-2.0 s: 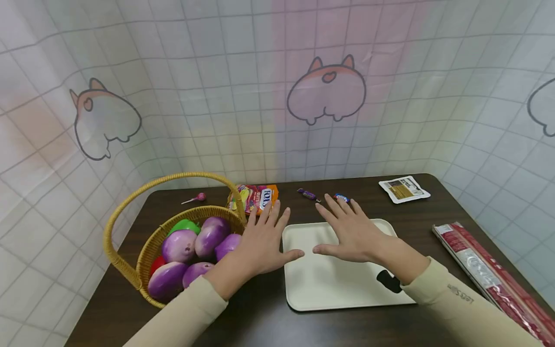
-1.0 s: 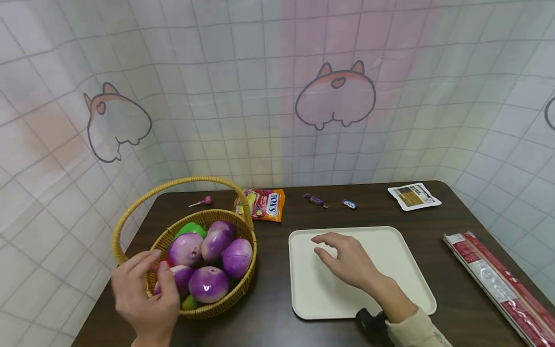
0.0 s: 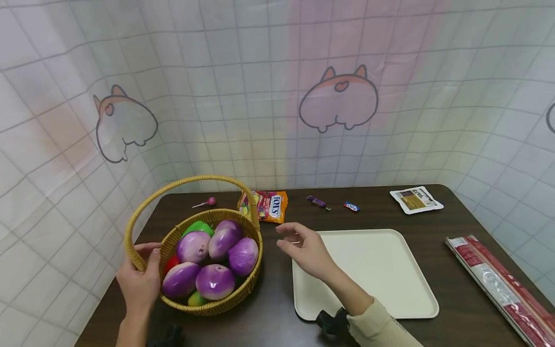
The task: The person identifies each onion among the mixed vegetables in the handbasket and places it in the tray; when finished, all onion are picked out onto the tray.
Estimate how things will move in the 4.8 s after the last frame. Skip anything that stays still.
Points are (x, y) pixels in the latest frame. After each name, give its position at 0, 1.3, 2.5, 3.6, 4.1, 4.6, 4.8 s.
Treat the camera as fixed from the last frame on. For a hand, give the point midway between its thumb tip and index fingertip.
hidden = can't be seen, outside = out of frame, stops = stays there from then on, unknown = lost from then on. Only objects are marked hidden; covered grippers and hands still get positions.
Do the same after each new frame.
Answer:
dark purple onion: (244, 256) (246, 253) (262, 249) (302, 226) (312, 230) (319, 232) (316, 235)
left hand: (162, 242) (167, 257) stops
right hand: (278, 234) (244, 249) (256, 246) (299, 225) (307, 228) (315, 230) (312, 233)

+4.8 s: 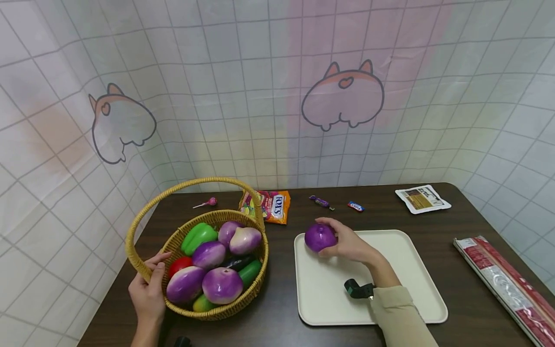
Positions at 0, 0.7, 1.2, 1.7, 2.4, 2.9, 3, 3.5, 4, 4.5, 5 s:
dark purple onion: (320, 237) (313, 243) (311, 243) (308, 243) (313, 248) stops
right hand: (315, 234) (308, 240) (306, 240) (305, 235) (292, 219) (243, 259) (238, 264) (225, 274) (220, 280) (220, 284) (226, 279)

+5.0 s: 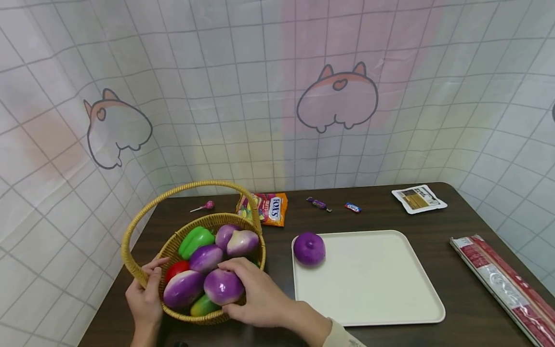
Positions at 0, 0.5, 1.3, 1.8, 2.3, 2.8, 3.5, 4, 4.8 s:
purple and white onion: (224, 286) (234, 278) (257, 271) (282, 275) (303, 267) (323, 242) (345, 231) (361, 234) (355, 245)
right hand: (223, 282) (231, 274) (253, 266) (275, 271) (295, 262) (319, 237) (343, 224) (355, 224) (351, 236)

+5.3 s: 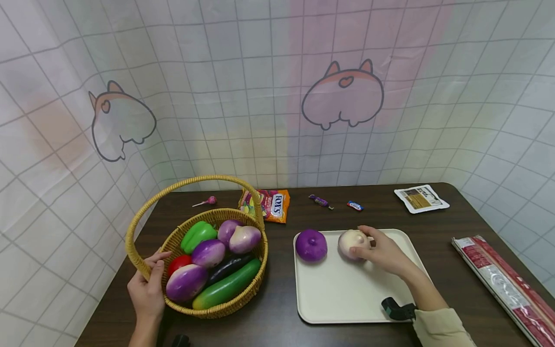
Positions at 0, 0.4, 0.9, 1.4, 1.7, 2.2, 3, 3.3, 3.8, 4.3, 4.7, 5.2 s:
purple and white onion: (245, 239) (245, 239) (245, 239) (245, 239) (245, 239) (245, 239) (245, 239) (245, 239) (242, 241) (240, 255) (239, 257) (246, 256)
right hand: (351, 235) (351, 236) (348, 240) (358, 227) (359, 218) (317, 226) (259, 235) (250, 235) (246, 236) (236, 248) (235, 250) (240, 251)

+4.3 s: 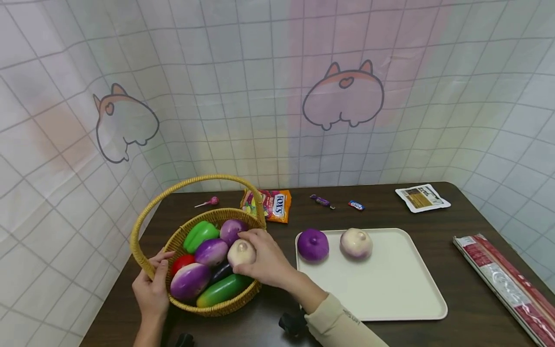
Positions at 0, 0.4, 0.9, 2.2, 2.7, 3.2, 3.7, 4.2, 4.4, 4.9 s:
purple and white onion: (242, 254) (241, 256) (248, 255) (335, 252) (364, 258) (385, 254) (392, 251) (396, 253) stops
right hand: (238, 248) (237, 250) (242, 250) (329, 250) (359, 252) (381, 249) (389, 246) (393, 247) stops

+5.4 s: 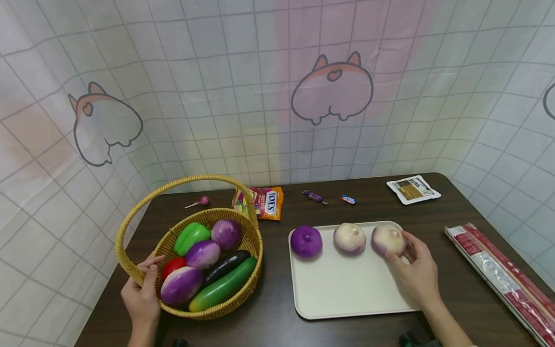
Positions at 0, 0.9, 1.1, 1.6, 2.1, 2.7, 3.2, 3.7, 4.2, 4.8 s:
right hand: (390, 240) (397, 239) (401, 236) (346, 239) (280, 250) (227, 259) (203, 269) (190, 272) (188, 274) (189, 281)

